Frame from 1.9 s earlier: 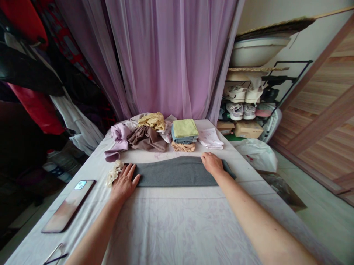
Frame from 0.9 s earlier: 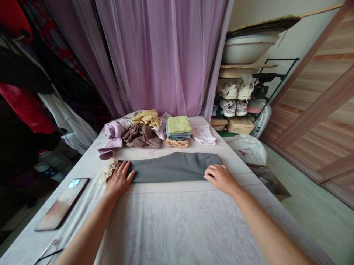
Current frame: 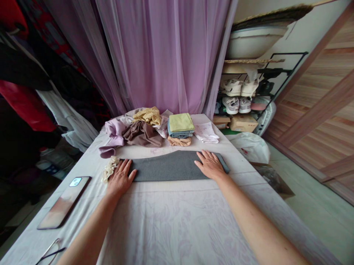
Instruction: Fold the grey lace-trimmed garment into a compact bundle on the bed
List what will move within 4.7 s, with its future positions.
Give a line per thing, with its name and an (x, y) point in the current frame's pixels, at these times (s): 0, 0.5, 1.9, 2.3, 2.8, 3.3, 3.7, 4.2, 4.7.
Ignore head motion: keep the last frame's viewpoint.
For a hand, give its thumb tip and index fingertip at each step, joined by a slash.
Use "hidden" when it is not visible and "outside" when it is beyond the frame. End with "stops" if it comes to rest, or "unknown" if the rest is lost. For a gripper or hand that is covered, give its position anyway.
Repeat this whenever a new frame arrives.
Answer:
right hand: (196, 161)/(197, 153) (200, 163)/(202, 156) (202, 169)/(203, 161) (174, 175)/(174, 164) (174, 176)/(174, 166) unknown

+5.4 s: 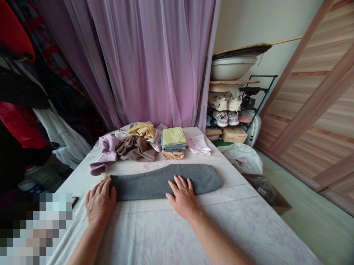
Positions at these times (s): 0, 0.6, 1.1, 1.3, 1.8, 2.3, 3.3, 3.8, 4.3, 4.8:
grey lace-trimmed garment: (160, 182) (160, 182) (163, 182) (165, 182) (165, 182) (168, 182) (182, 178) (183, 178) stops
left hand: (112, 186)/(110, 179) (100, 187)/(98, 180) unknown
right hand: (167, 193)/(168, 182) (167, 193)/(168, 182) (169, 193)/(169, 182) (169, 193)/(169, 183) (169, 194)/(169, 183) (175, 187)/(171, 181) (181, 177)/(178, 172) (180, 177)/(177, 173) (168, 178)/(167, 170) (163, 175)/(167, 171)

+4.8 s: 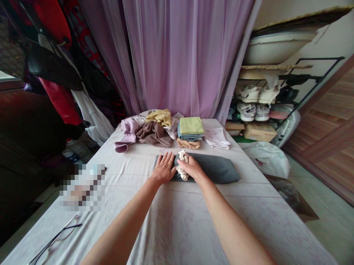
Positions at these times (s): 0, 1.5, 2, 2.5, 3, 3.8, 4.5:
grey lace-trimmed garment: (198, 167) (205, 168) stops
left hand: (175, 167)/(175, 155) (196, 180)/(190, 157) (182, 180)/(184, 162) (184, 173)/(185, 166) (181, 175)/(180, 164) (182, 175)/(178, 163) (182, 178)/(181, 165)
right hand: (177, 160)/(181, 157) (226, 162)/(230, 153) (228, 163)/(233, 153) (192, 155)/(187, 151) (177, 159)/(182, 160) (178, 154)/(180, 156) (224, 164)/(235, 156)

